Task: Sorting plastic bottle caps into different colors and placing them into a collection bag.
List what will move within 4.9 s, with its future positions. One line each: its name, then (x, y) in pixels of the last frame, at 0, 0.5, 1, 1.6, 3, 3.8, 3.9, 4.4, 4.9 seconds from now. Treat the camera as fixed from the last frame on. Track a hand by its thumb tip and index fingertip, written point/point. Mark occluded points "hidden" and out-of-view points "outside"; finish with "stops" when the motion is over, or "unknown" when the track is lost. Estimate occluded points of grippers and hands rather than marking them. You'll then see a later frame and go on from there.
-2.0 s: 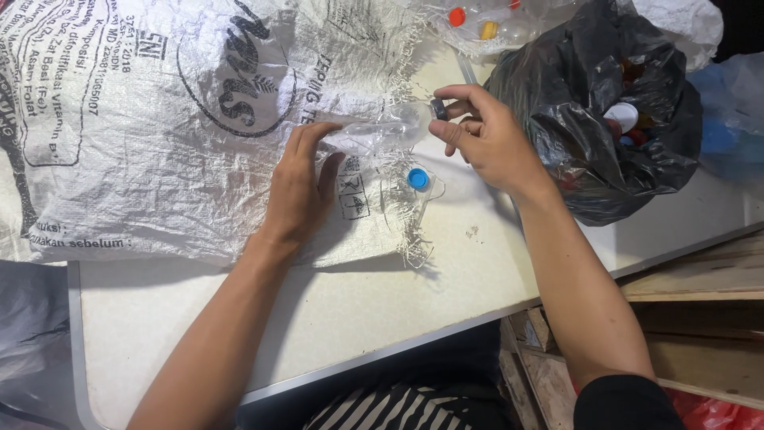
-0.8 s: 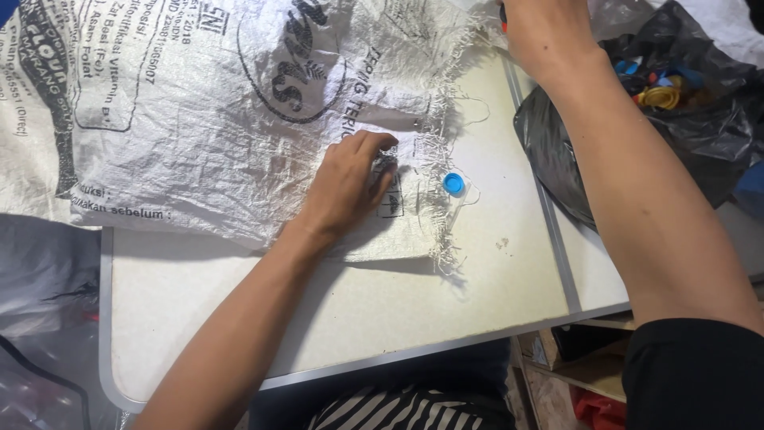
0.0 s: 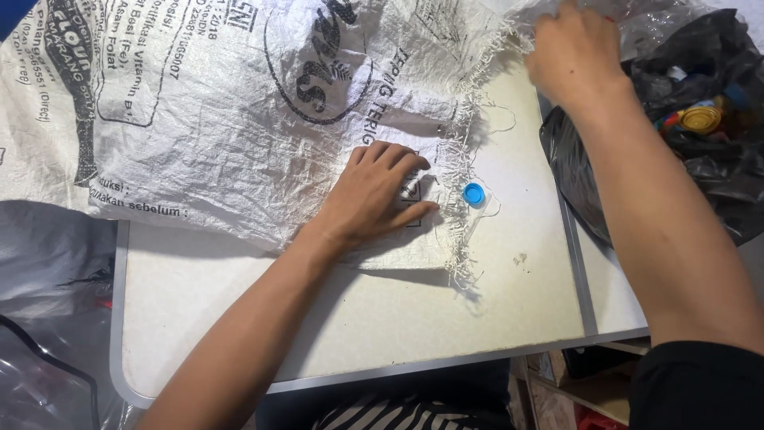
clear bottle with yellow neck ring: hidden hidden hidden hidden (482, 107) (421, 160) stops
blue bottle cap: (474, 193) (474, 193) (474, 193) (474, 193) (474, 193) (474, 193) (474, 193) (496, 160) (469, 143)
left hand: (431, 203)/(421, 163) (424, 177)/(416, 171) (377, 146)/(374, 139) (446, 223)/(445, 206) (418, 153)/(387, 105) (422, 193)/(407, 128) (421, 193)/(405, 130) (421, 187)/(406, 129) (421, 185)/(408, 130)
right hand: (539, 54)/(546, 34) (467, 99)/(468, 87) (436, 185)/(428, 157) (422, 185)/(421, 157) (534, 113)/(527, 104) (481, 151)/(481, 138) (487, 160)/(494, 150) (487, 177)/(495, 156) (475, 159)/(484, 145)

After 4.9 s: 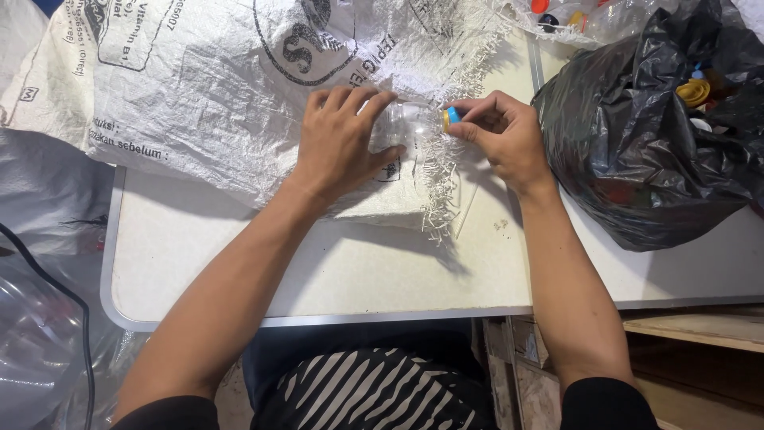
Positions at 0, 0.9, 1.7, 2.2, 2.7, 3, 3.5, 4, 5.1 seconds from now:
blue bottle cap: (452, 116) (455, 122) (457, 124) (455, 124) (454, 141) (455, 140) (454, 137) (457, 114) (455, 134)
right hand: (454, 128)/(464, 115) (451, 139)/(451, 110) (449, 141)/(450, 113) (448, 141)/(447, 116) (449, 121)/(451, 144) (451, 116)/(451, 144) (450, 120)/(451, 116) (456, 130)/(455, 100) (454, 117)/(454, 116)

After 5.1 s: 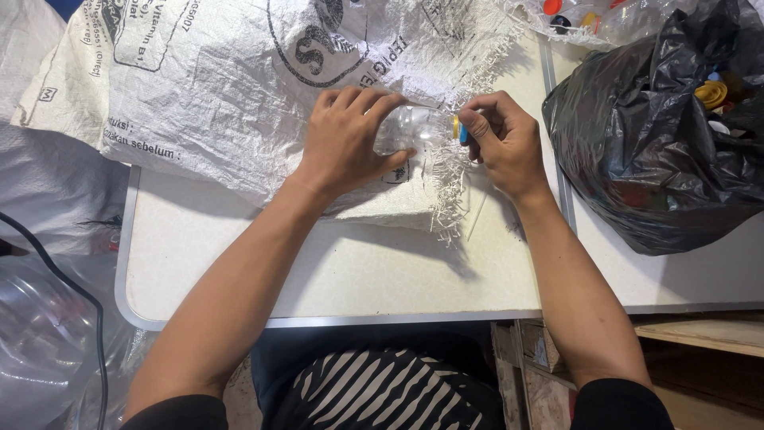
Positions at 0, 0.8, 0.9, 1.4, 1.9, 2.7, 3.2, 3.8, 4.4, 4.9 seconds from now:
right hand: (463, 115)/(462, 114) (451, 126)/(455, 121) (450, 127)/(455, 122) (447, 131)/(451, 123) (447, 132)/(451, 125) (448, 132)/(451, 124) (447, 132)/(448, 125) (444, 139)/(456, 126) (456, 150)/(453, 124) (454, 143)/(453, 128)

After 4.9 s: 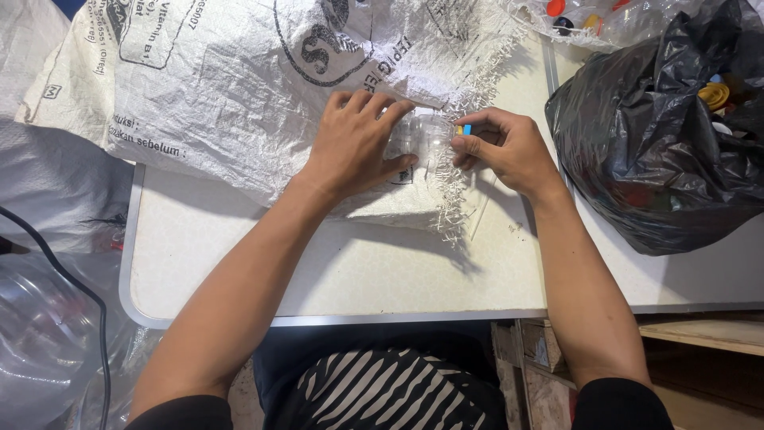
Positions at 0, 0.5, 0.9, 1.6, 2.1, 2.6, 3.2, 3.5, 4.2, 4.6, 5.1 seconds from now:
blue bottle cap: (467, 129) (466, 128) (467, 128) (468, 123) (480, 114) (487, 133) stops
black plastic bag of caps: (664, 135) (664, 135) (664, 135) (664, 135) (664, 135) (664, 135) (676, 130) (680, 136) (690, 138) (686, 138) (682, 140)
right hand: (457, 142)/(455, 127) (455, 139)/(454, 127) (454, 140)/(454, 126) (458, 132)/(462, 122) (471, 119)/(469, 108) (497, 123)/(502, 110) (594, 130)/(598, 118) (750, 145)/(731, 130) (739, 144)/(750, 129) (741, 152)/outside (753, 149)/(755, 135)

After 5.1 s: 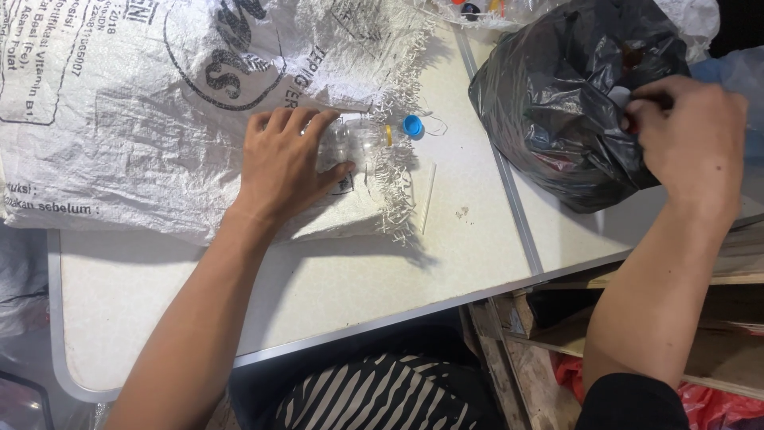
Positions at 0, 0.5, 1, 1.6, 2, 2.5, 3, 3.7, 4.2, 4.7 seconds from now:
yellow bottle cap: hidden hidden hidden hidden hidden (658, 33) (404, 114) (395, 129) stops
right hand: (643, 103)/(643, 90) (616, 98)/(630, 69) (591, 130)/(589, 97) (650, 85)/(643, 76) (624, 62)/(624, 37) (651, 44)/(672, 39) (414, 117)/(409, 108) (403, 127)/(390, 120) (401, 140)/(388, 120) (390, 130)/(387, 118)

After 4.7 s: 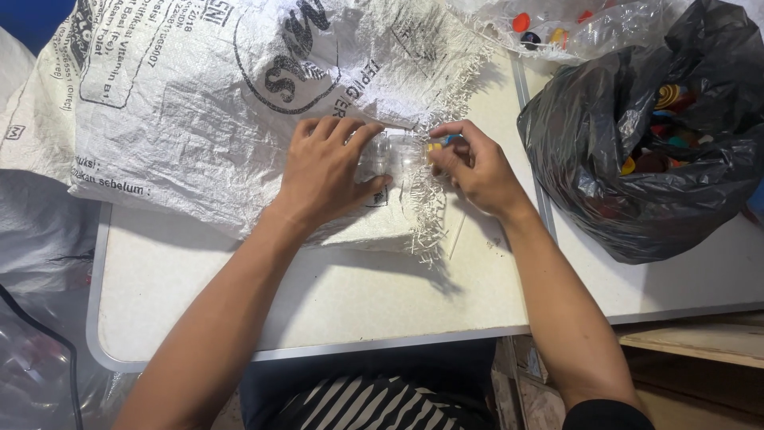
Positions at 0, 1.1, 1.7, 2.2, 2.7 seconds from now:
clear bottle with yellow neck ring: (388, 156) (388, 159) (398, 160) (398, 157) (410, 143)
yellow bottle cap: (434, 149) (439, 153) (446, 164) (457, 160) (468, 155)
left hand: (386, 185)/(376, 126) (391, 188)/(382, 131) (401, 183)/(394, 129) (399, 183)/(392, 129) (390, 117)/(384, 70)
right hand: (433, 154)/(431, 141) (433, 152)/(442, 156) (449, 136)/(456, 172) (443, 135)/(448, 167) (469, 128)/(471, 157)

